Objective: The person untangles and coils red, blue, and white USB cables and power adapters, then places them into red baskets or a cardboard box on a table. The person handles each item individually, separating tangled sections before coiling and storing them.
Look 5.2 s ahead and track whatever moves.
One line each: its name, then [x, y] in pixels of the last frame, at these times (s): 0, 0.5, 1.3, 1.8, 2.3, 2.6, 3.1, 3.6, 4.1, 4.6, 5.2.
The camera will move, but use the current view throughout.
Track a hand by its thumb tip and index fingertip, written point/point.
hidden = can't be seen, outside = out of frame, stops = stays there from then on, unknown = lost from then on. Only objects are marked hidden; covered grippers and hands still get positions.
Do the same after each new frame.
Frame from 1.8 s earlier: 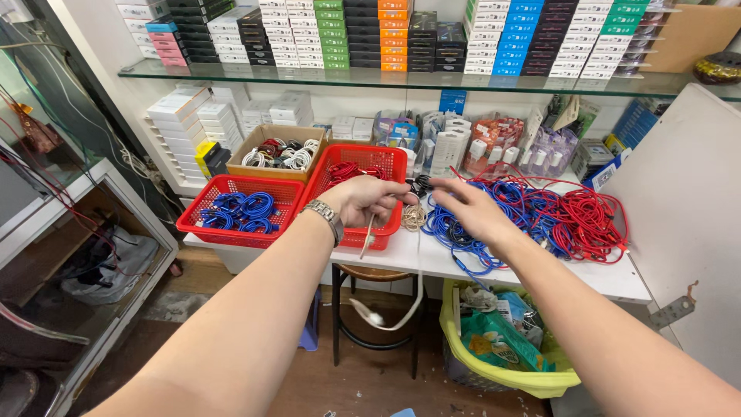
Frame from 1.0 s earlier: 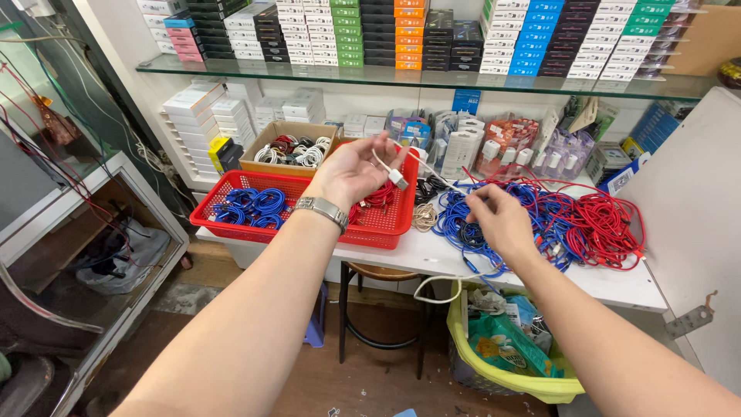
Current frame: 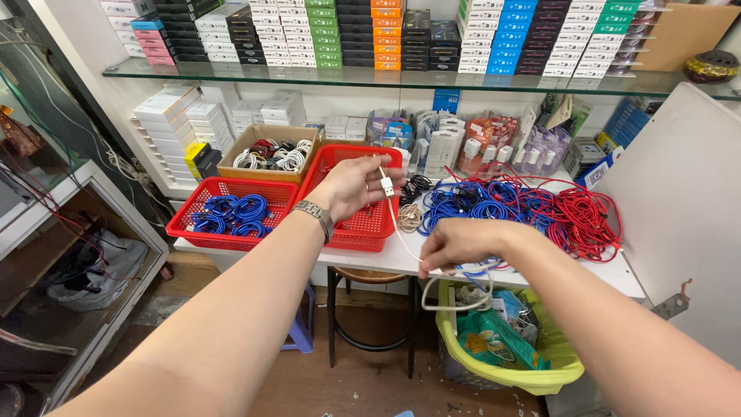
white USB cable: [431, 276] [418, 293] [492, 185] [451, 204] [413, 211] [425, 216] [437, 224] [487, 220] [509, 208] [493, 203] [416, 205]
left hand: [375, 157]/[389, 162] [383, 157]/[399, 157] [419, 181]/[434, 198] [400, 168]/[403, 179] [390, 161]/[393, 167] [359, 146]/[366, 144] [346, 117]/[357, 108] [409, 196]/[412, 208] [415, 165]/[421, 182] [402, 156]/[408, 170] [388, 167]/[396, 178]
right hand: [428, 271]/[428, 277] [407, 283]/[407, 290] [478, 170]/[467, 175] [505, 160]/[471, 171] [417, 223]/[416, 225] [447, 209]/[439, 212] [444, 204]/[426, 212] [454, 200]/[438, 214] [481, 180]/[472, 186] [470, 171]/[457, 179] [472, 199]/[456, 203]

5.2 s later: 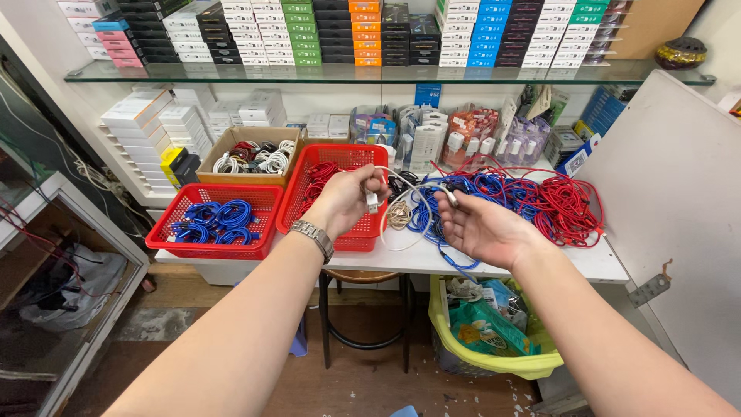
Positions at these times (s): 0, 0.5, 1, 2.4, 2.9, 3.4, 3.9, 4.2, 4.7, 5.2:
white USB cable: [403, 203] [418, 198] [423, 235] [412, 215] [423, 208] [413, 187] [414, 202] [413, 196] [420, 210] [419, 219]
left hand: [373, 165]/[381, 176] [373, 153]/[380, 163] [372, 156]/[387, 154] [398, 174]/[408, 179] [423, 195]/[433, 214] [395, 155]/[411, 156] [411, 171]/[429, 179] [422, 169]/[436, 181] [411, 191]/[419, 201] [418, 214]/[420, 220]
right hand: [458, 194]/[443, 198] [456, 188]/[414, 214] [425, 257]/[419, 269] [411, 217]/[400, 217] [465, 164]/[455, 169] [432, 199]/[425, 204] [436, 203]/[424, 206] [439, 198]/[422, 199] [453, 183]/[447, 161] [441, 193]/[443, 197]

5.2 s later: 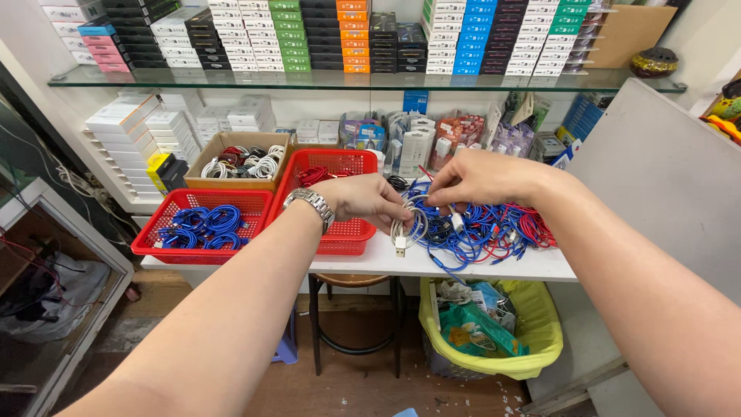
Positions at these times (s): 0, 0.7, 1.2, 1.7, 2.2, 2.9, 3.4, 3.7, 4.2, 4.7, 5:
white USB cable: [410, 222] [428, 192] [435, 203] [437, 211] [443, 209] [411, 204] [377, 199] [333, 202] [291, 189] [264, 164] [260, 163]
left hand: [409, 217]/[410, 224] [409, 182]/[422, 190] [424, 202]/[424, 205] [430, 204]/[434, 202] [434, 204]/[436, 203] [397, 192]/[393, 191] [363, 197]/[361, 197] [320, 202]/[318, 202] [280, 188]/[277, 189] [251, 161]/[250, 160] [248, 161]/[246, 160]
right hand: [431, 197]/[433, 201] [451, 177]/[439, 185] [452, 193]/[437, 187] [469, 210]/[466, 203] [460, 203]/[444, 205] [420, 221]/[416, 209] [401, 203]/[394, 199] [339, 207]/[335, 205] [301, 179]/[297, 179] [271, 159]/[274, 156] [263, 159]/[268, 155]

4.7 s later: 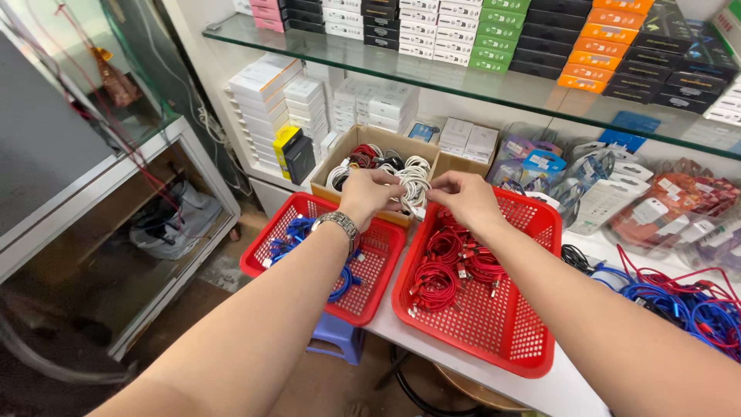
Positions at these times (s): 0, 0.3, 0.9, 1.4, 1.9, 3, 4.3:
white USB cable: [415, 192] [405, 179] [406, 186] [410, 191] [410, 191] hidden hidden
black cable: [653, 386] [653, 386] [653, 386] [653, 386] [653, 386] [681, 363] outside
left hand: [403, 189]/[401, 184] [394, 176]/[391, 173] [396, 172]/[389, 166] [507, 176]/[503, 176] [682, 279]/[673, 274] [664, 345]/[636, 340] [566, 240]/[579, 255]
right hand: [431, 196]/[433, 189] [414, 181]/[420, 176] [418, 175]/[423, 170] [509, 190]/[514, 185] [686, 299]/[683, 290] [683, 377]/[680, 361] outside

